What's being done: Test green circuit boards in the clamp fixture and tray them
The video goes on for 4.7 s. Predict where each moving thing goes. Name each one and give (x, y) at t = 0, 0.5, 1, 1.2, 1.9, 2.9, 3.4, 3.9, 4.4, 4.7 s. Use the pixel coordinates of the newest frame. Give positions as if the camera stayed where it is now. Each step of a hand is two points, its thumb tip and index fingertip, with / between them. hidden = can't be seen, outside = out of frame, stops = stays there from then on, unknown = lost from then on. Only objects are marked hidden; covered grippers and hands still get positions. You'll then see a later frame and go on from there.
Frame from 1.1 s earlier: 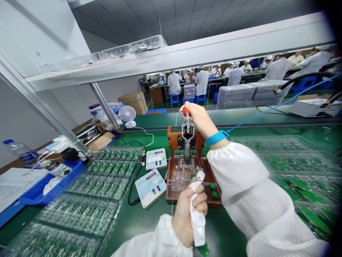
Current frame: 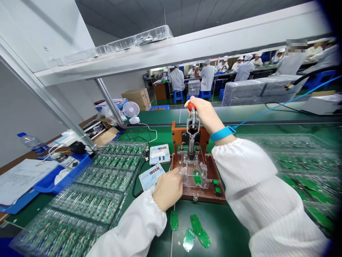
white wiping cloth: (182, 172) (182, 180) (190, 178) (181, 186) (177, 178) (53, 180) (46, 188) stops
green circuit board: (174, 221) (174, 221) (174, 221) (174, 221) (174, 221) (174, 221) (174, 220) (182, 182) (183, 176) (184, 176)
left hand: (180, 178)/(185, 179) (177, 186)/(188, 179) (184, 187)/(192, 178) (174, 195)/(185, 185) (168, 190)/(179, 179) (61, 181)/(65, 179) (175, 233)/(177, 222) (183, 192)/(183, 186) (185, 183)/(184, 180) (185, 181)/(185, 180)
right hand: (190, 88)/(186, 108) (189, 88)/(186, 108) (188, 89)/(186, 108) (188, 89)/(186, 108) (188, 91)/(186, 109) (188, 97)/(186, 109) (191, 96)/(186, 108) (188, 90)/(187, 108) stops

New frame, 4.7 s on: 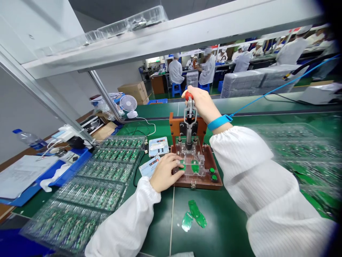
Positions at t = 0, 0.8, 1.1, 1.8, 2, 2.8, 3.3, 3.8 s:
red-handled clamp lever: (189, 96) (188, 96) (189, 89) (189, 136) stops
left hand: (183, 171)/(183, 170) (180, 191)/(184, 184) (193, 209)/(196, 202) (194, 209)/(196, 203) (194, 208)/(197, 201) (195, 204)/(197, 203) (161, 172)/(161, 150) (162, 174)/(162, 150)
right hand: (186, 77)/(184, 98) (184, 80)/(182, 98) (182, 75)/(179, 85) (193, 150)/(182, 140) (190, 156)/(182, 147) (188, 159)/(183, 147) stops

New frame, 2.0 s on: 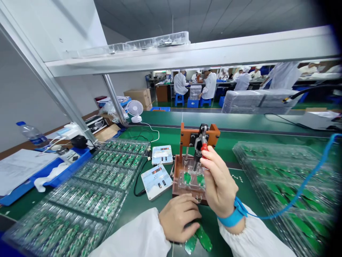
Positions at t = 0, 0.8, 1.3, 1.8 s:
left hand: (201, 226)/(203, 218) (202, 222)/(204, 221) (164, 181)/(165, 158) (165, 184)/(166, 158)

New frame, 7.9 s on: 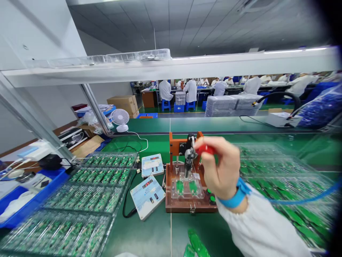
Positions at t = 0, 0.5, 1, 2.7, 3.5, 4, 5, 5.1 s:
red-handled clamp lever: (205, 150) (188, 120) stops
green circuit board: (180, 186) (180, 186) (180, 186) outside outside hidden hidden hidden
green circuit board: (193, 186) (193, 186) (193, 186) outside outside hidden hidden hidden
shiny green circuit board: (189, 252) (189, 252) (189, 252) (189, 252) (189, 252) (189, 252) (189, 249) (184, 232)
green circuit board: (194, 240) (194, 240) (194, 240) (194, 240) (194, 240) (194, 240) (198, 242) (202, 229)
right hand: (199, 154)/(196, 142) (185, 112)/(183, 121) (207, 163)/(206, 162) outside outside (321, 234)/(325, 241) (200, 251)/(193, 233) (204, 240)/(197, 224)

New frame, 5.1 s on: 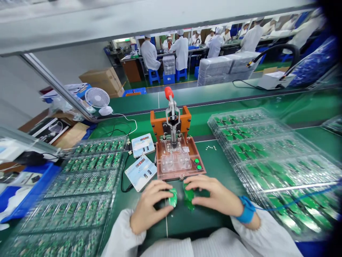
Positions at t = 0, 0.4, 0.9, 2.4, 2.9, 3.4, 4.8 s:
red-handled clamp lever: (169, 93) (169, 93) (169, 93) hidden hidden (176, 149) (176, 149)
shiny green circuit board: (173, 198) (169, 163) (168, 163) hidden hidden (164, 166) (164, 166)
green circuit board: (189, 191) (183, 162) (182, 161) hidden hidden (177, 165) (177, 165)
left hand: (172, 202)/(174, 195) (169, 167)/(170, 163) (169, 167)/(170, 165) unknown
right hand: (190, 200)/(184, 189) (182, 166)/(180, 160) (182, 167)/(179, 161) unknown

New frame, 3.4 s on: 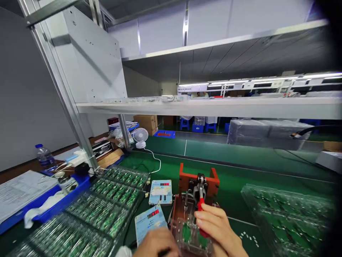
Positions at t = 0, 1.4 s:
left hand: (175, 243)/(176, 247) (155, 244)/(158, 198)

